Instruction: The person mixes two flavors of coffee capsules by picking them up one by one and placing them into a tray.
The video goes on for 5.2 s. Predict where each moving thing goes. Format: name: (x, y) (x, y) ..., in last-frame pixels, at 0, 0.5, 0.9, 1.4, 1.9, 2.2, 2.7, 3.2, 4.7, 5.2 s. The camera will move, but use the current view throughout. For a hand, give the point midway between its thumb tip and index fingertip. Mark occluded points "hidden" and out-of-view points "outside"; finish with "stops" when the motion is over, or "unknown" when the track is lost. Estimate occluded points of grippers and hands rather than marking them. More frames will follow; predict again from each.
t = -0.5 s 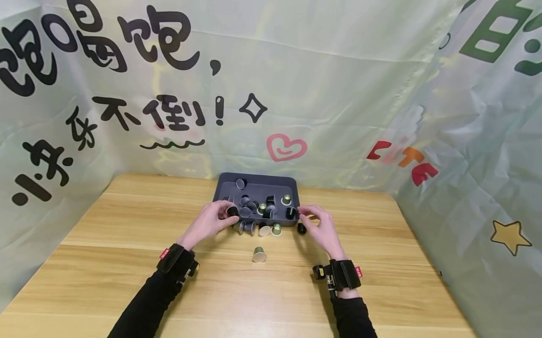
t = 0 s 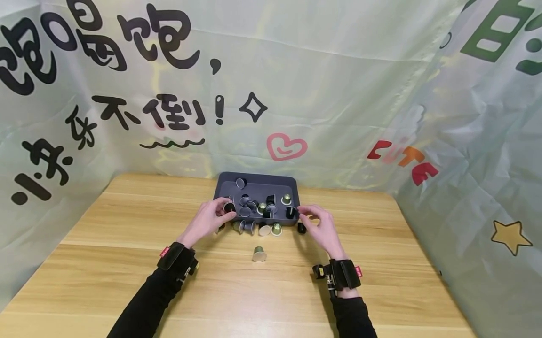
black coffee capsule: (302, 227) (302, 227) (302, 227) (302, 227) (302, 227) (302, 227) (303, 227) (302, 228) (305, 222) (303, 209)
left hand: (237, 209) (235, 203) (232, 202) (220, 206) (210, 210) stops
right hand: (304, 214) (304, 213) (303, 213) (312, 213) (319, 218) (310, 224) (303, 228) (303, 230) (306, 224) (304, 211)

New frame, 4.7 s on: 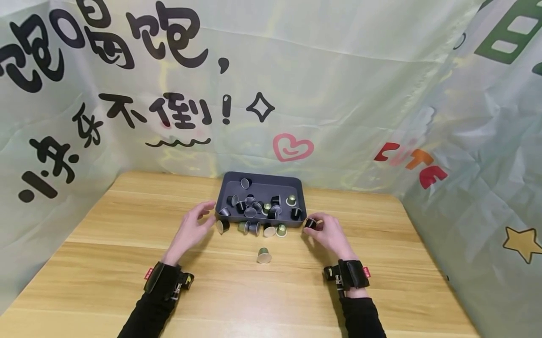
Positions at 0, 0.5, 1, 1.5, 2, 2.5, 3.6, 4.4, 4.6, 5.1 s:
black coffee capsule: (311, 223) (309, 211) (295, 197) (285, 189) (283, 192) (283, 196) (282, 196) stops
right hand: (312, 226) (310, 213) (297, 199) (284, 190) (283, 193) (283, 196) (283, 196) (287, 195) (294, 200) (309, 204)

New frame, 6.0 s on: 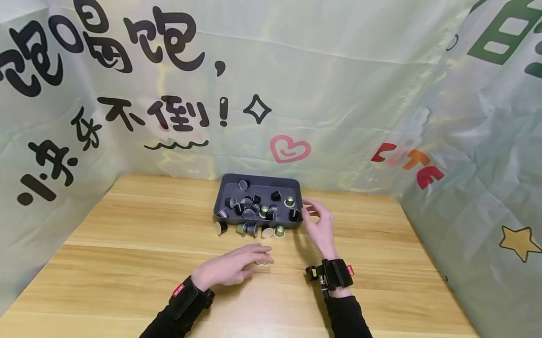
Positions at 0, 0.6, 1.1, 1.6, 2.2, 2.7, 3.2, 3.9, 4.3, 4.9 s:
green coffee capsule: hidden hidden hidden (249, 263) (239, 264) (240, 262) (240, 257) (237, 243) (231, 231) (231, 213)
left hand: (265, 269) (258, 269) (252, 267) (250, 268) (242, 270) (244, 269) (246, 264) (244, 249) (239, 238) (238, 216)

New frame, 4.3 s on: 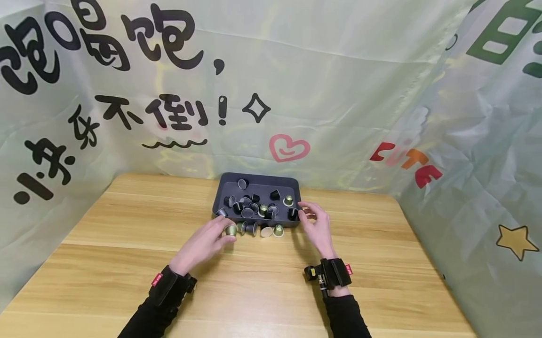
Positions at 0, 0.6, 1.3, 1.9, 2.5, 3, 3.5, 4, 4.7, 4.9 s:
green coffee capsule: (230, 230) (231, 212) (229, 198) (229, 187) (233, 193) stops
left hand: (238, 238) (237, 215) (237, 203) (235, 186) (233, 187) (222, 208) (221, 212) (219, 213) (222, 223) (222, 224)
right hand: (304, 208) (304, 208) (304, 208) (303, 209) (297, 217) (289, 233) (286, 236) (283, 236) (283, 241) (283, 243)

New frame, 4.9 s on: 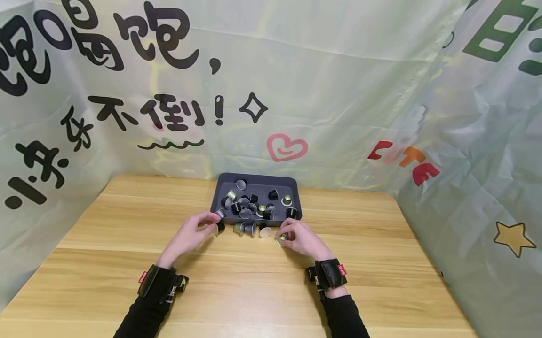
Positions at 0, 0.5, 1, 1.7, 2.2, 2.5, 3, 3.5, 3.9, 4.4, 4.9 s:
green coffee capsule: (281, 238) (284, 241) (284, 235) (286, 205) (282, 212) stops
left hand: (220, 225) (220, 225) (220, 224) (221, 225) (220, 225) (221, 225) (223, 228) (225, 231) (226, 232) (221, 233) (219, 239)
right hand: (282, 244) (282, 248) (284, 240) (285, 208) (284, 213) (283, 213) (292, 209) (297, 212) stops

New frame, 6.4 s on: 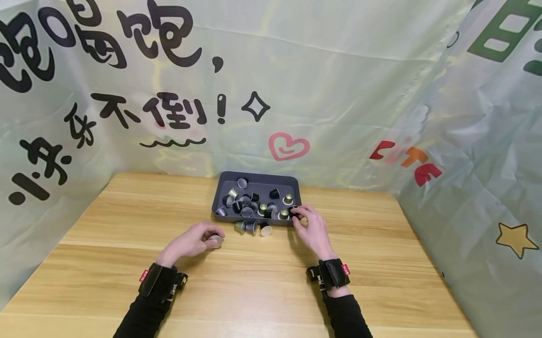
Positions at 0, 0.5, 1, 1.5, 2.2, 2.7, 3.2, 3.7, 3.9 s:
black coffee capsule: (216, 240) (216, 237) (217, 239) (218, 240) (218, 243) (217, 241) (219, 237) (220, 229) (222, 224)
left hand: (224, 243) (225, 239) (227, 241) (228, 242) (229, 246) (228, 244) (229, 239) (229, 229) (231, 225)

